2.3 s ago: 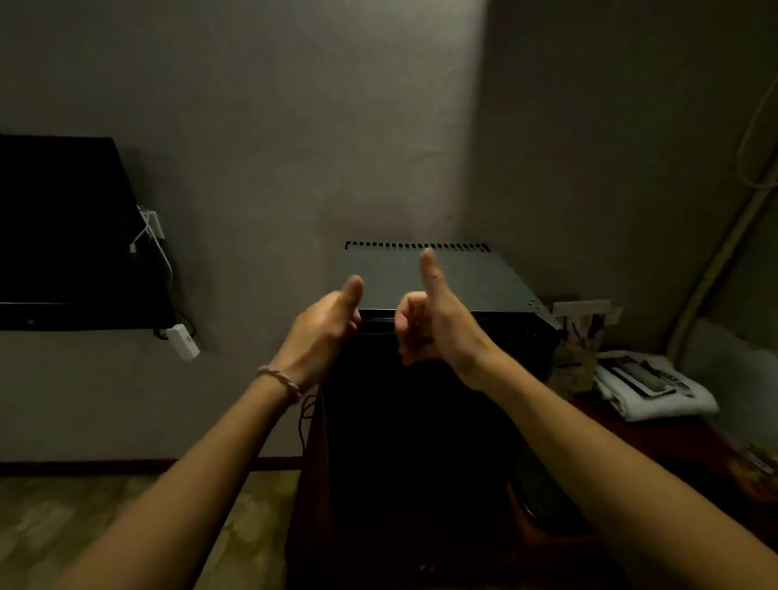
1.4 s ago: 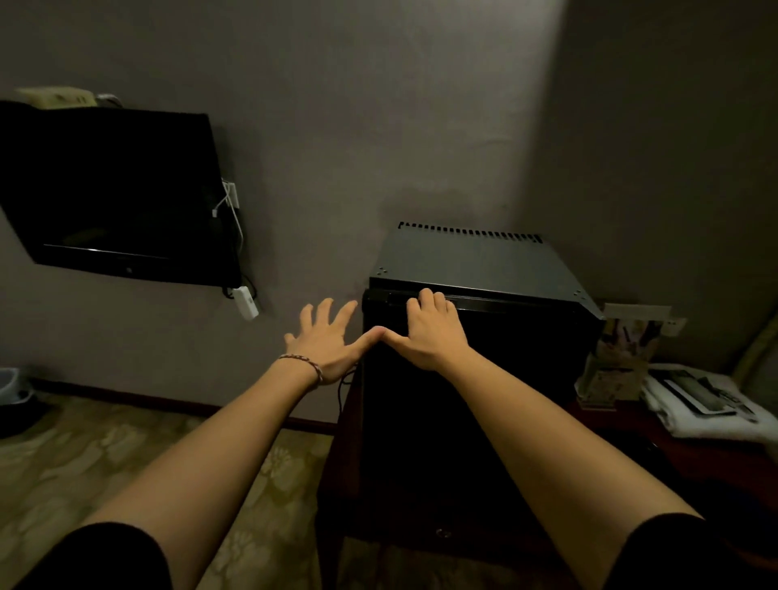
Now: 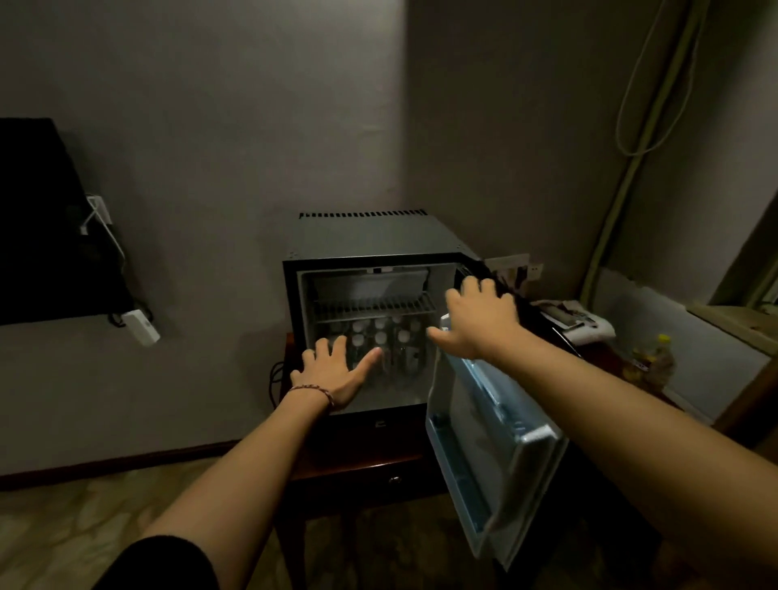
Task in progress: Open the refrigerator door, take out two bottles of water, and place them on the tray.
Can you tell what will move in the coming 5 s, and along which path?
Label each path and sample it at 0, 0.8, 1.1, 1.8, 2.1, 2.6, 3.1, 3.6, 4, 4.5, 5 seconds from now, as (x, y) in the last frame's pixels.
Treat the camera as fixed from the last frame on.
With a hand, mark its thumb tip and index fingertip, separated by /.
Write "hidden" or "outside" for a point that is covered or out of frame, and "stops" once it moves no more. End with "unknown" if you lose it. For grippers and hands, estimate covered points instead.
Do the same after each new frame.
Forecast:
black mini fridge door: (504, 414) (491, 365) stops
clear water bottle with white cap: (359, 359) (359, 359) (359, 359) (334, 367) (337, 365) (333, 380) (339, 369) (416, 442) (497, 508) outside outside
clear water bottle with white cap: (382, 359) (382, 359) (382, 359) (356, 366) (357, 363) (362, 376) (379, 366) (458, 431) (534, 491) (675, 551) outside
left hand: (378, 351)/(343, 337) (352, 362)/(330, 347) (355, 361)/(335, 349) (351, 363)/(345, 331) (358, 362)/(350, 329) (342, 368)/(341, 357) (364, 339)/(352, 347) (433, 366)/(415, 381) (510, 400)/(490, 425) (648, 463)/(608, 494) (766, 440)/(749, 470)
right hand: (428, 328)/(456, 298) (359, 362)/(374, 341) (360, 359)/(373, 342) (352, 371)/(352, 334) (350, 357)/(351, 329) (359, 370)/(354, 358) (376, 342)/(375, 336) (453, 386)/(443, 379) (535, 434)/(521, 420) (665, 491)/(652, 471) outside/(765, 435)

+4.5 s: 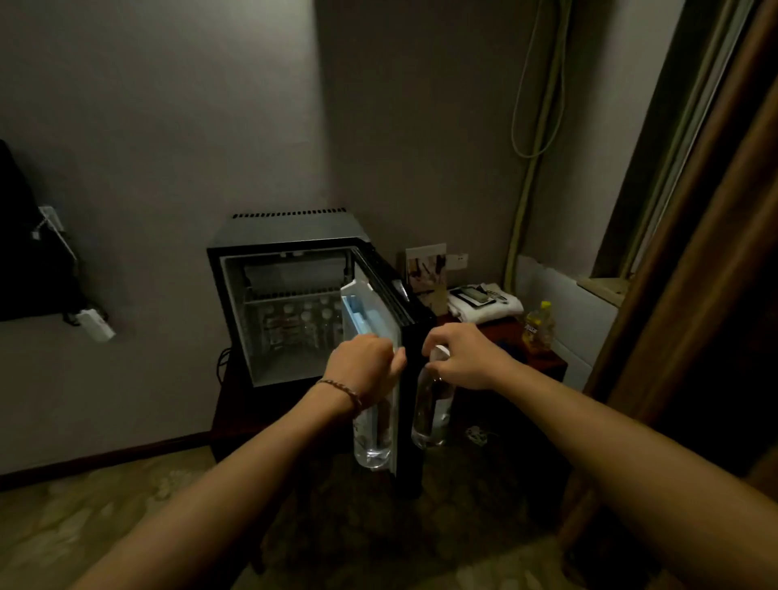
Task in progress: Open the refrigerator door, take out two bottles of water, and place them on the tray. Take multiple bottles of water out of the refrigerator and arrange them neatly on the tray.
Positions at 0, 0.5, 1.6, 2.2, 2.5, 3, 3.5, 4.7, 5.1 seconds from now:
clear water bottle with white cap: (373, 423) (509, 407) (467, 315) (447, 318) (441, 326) (438, 326) (438, 326) (438, 326) hidden
clear water bottle with white cap: (433, 401) (538, 379) (487, 312) (463, 316) (457, 323) (456, 322) (456, 322) (456, 322) hidden
left hand: (406, 344)/(384, 366) (506, 336)/(493, 354) (462, 288)/(458, 295) (444, 297)/(437, 303) (438, 305)/(431, 311) (447, 286)/(437, 290) (458, 256)/(444, 261) (466, 380)/(453, 393) (367, 371)/(344, 386)
right hand: (425, 364)/(422, 355) (524, 343)/(514, 336) (477, 294)/(475, 291) (453, 306)/(452, 303) (450, 311)/(447, 309) (453, 292)/(451, 287) (465, 274)/(460, 261) (474, 364)/(468, 334) (407, 329)/(411, 311)

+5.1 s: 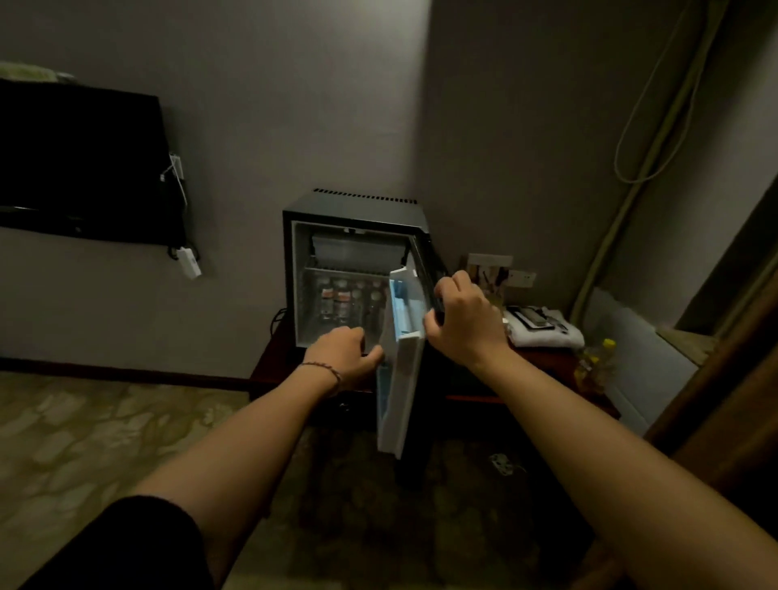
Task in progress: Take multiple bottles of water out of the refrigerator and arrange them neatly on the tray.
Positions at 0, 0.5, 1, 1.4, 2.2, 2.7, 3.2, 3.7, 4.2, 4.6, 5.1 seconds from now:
clear water bottle with white cap: (357, 310) (357, 310) (357, 310) (357, 310) (357, 310) (357, 310) (357, 310) (349, 309) (334, 315) (318, 302) (330, 294)
clear water bottle with white cap: hidden (374, 310) (374, 310) (374, 310) (374, 310) (374, 310) (374, 310) (374, 313) (355, 316) (338, 297) (360, 290)
left hand: (384, 345)/(360, 353) (312, 315)/(298, 307) (325, 290)/(314, 282) (331, 294)/(324, 283) (346, 308)/(341, 295) (349, 312)/(349, 293) (357, 308)/(358, 289) (356, 303)/(354, 289) (343, 294)/(340, 291) (330, 276)/(325, 274) (353, 253)/(345, 249)
right hand: (429, 312)/(439, 297) (332, 329)/(348, 317) (333, 305)/(347, 295) (335, 304)/(354, 292) (349, 315)/(369, 304) (352, 326)/(367, 310) (355, 319)/(370, 290) (364, 311)/(374, 290) (349, 300)/(357, 292) (333, 277)/(341, 272) (354, 259)/(364, 255)

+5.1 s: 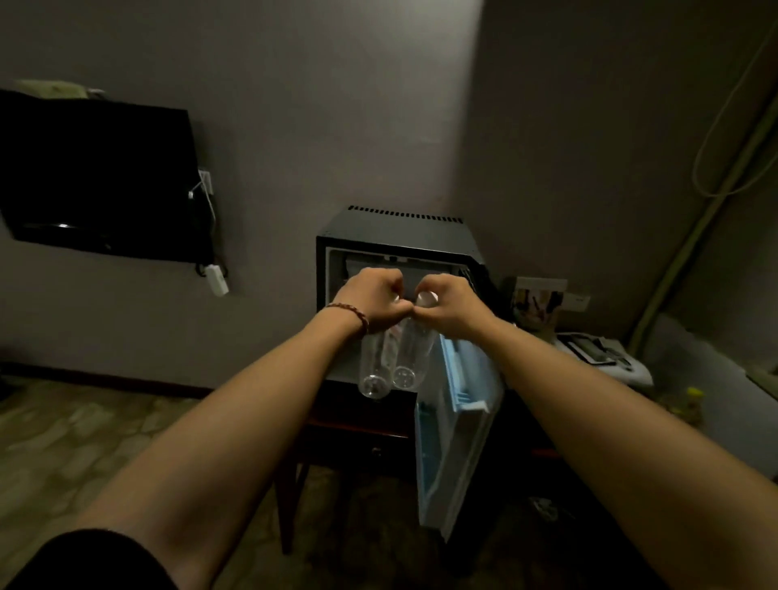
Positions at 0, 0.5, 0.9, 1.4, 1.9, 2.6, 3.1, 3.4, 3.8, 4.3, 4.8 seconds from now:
clear water bottle with white cap: (378, 355) (427, 420) (465, 464) (602, 512) (637, 445) (574, 396) (559, 402) (555, 401) stops
clear water bottle with white cap: (413, 347) (485, 393) (527, 461) (658, 509) (712, 445) (604, 393) (580, 400) (575, 400) stops
left hand: (408, 304)/(398, 300) (493, 353)/(479, 350) (515, 388)/(505, 389) (660, 459)/(647, 450) (658, 406)/(643, 397) (584, 374)/(578, 371) (563, 381)/(558, 377) (556, 379)/(551, 374) (567, 373)/(554, 366) (592, 349)/(574, 344) (632, 390)/(603, 386)
right hand: (408, 310)/(418, 303) (496, 358)/(501, 342) (535, 409)/(537, 393) (653, 461)/(658, 450) (695, 414)/(697, 407) (601, 375)/(595, 370) (575, 387)/(568, 379) (569, 387)/(560, 378) (574, 379)/(568, 369) (594, 360)/(595, 351) (638, 402)/(638, 393)

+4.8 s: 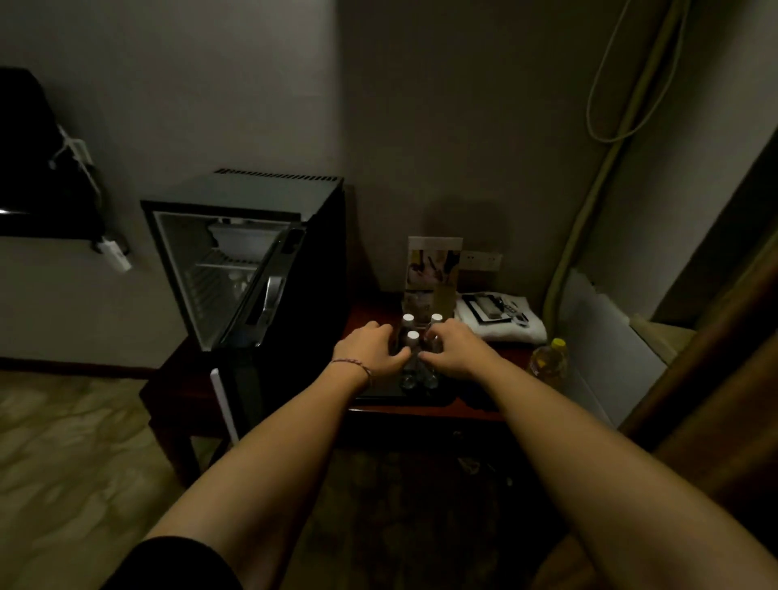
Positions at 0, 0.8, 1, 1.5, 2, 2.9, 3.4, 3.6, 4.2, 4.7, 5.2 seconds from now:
clear water bottle with white cap: (238, 297) (238, 297) (238, 297) (238, 297) (238, 297) (238, 297) (238, 300) (242, 300) (246, 307) (217, 338) (157, 330)
clear water bottle with white cap: (256, 300) (256, 300) (256, 300) (256, 300) (256, 300) (256, 300) (256, 300) (256, 300) (255, 307) (236, 338) (179, 331)
left hand: (411, 345)/(390, 343) (268, 459)/(250, 456) (200, 448)/(183, 444) (113, 389)/(111, 381) (145, 304)/(147, 291) (215, 315)/(220, 296) (242, 298)/(242, 273) (247, 296)/(247, 272) (239, 293)/(242, 282) (210, 309)/(211, 309) (148, 290)/(152, 288)
right hand: (416, 357)/(427, 348) (286, 450)/(315, 415) (214, 452)/(249, 416) (112, 398)/(150, 375) (160, 309)/(186, 296) (220, 311)/(236, 294) (237, 304)/(253, 278) (241, 306)/(256, 274) (235, 299)/(245, 278) (221, 312)/(225, 307) (156, 303)/(157, 297)

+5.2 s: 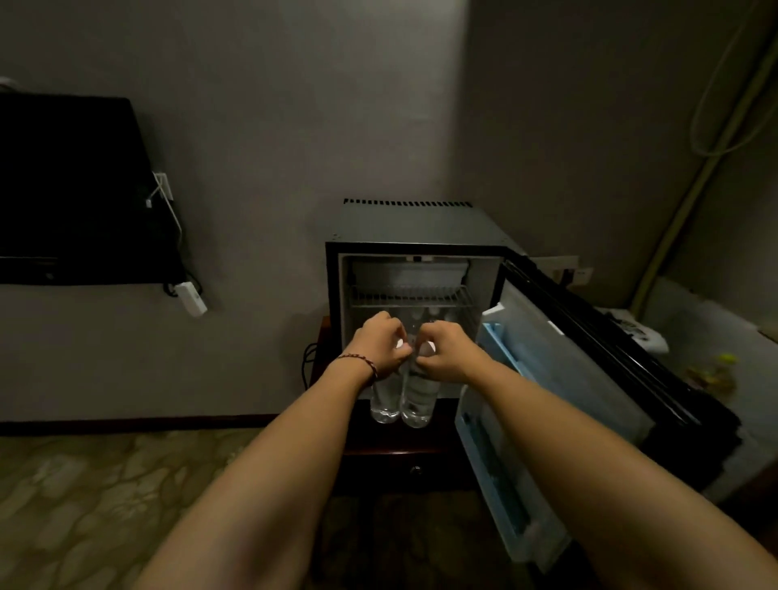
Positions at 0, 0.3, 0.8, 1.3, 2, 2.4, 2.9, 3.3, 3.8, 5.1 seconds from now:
clear water bottle with white cap: (388, 387) (411, 462) outside outside (671, 393) (618, 369) (575, 315) (568, 311) (560, 325) (557, 347)
clear water bottle with white cap: (421, 387) (456, 452) (651, 569) outside (737, 391) (642, 362) (598, 304) (575, 319) (569, 336) (570, 350)
left hand: (407, 345)/(402, 342) (445, 411)/(438, 402) (666, 538)/(654, 529) outside (691, 359)/(677, 360) (631, 330)/(625, 329) (585, 287)/(577, 287) (573, 282)/(567, 281) (570, 303)/(564, 301) (571, 323)/(561, 326)
right hand: (418, 359)/(419, 352) (452, 426)/(454, 412) (675, 566)/(660, 534) outside (755, 364)/(751, 353) (664, 330)/(655, 322) (612, 279)/(611, 273) (586, 300)/(582, 294) (578, 316)/(573, 311) (571, 331)/(574, 328)

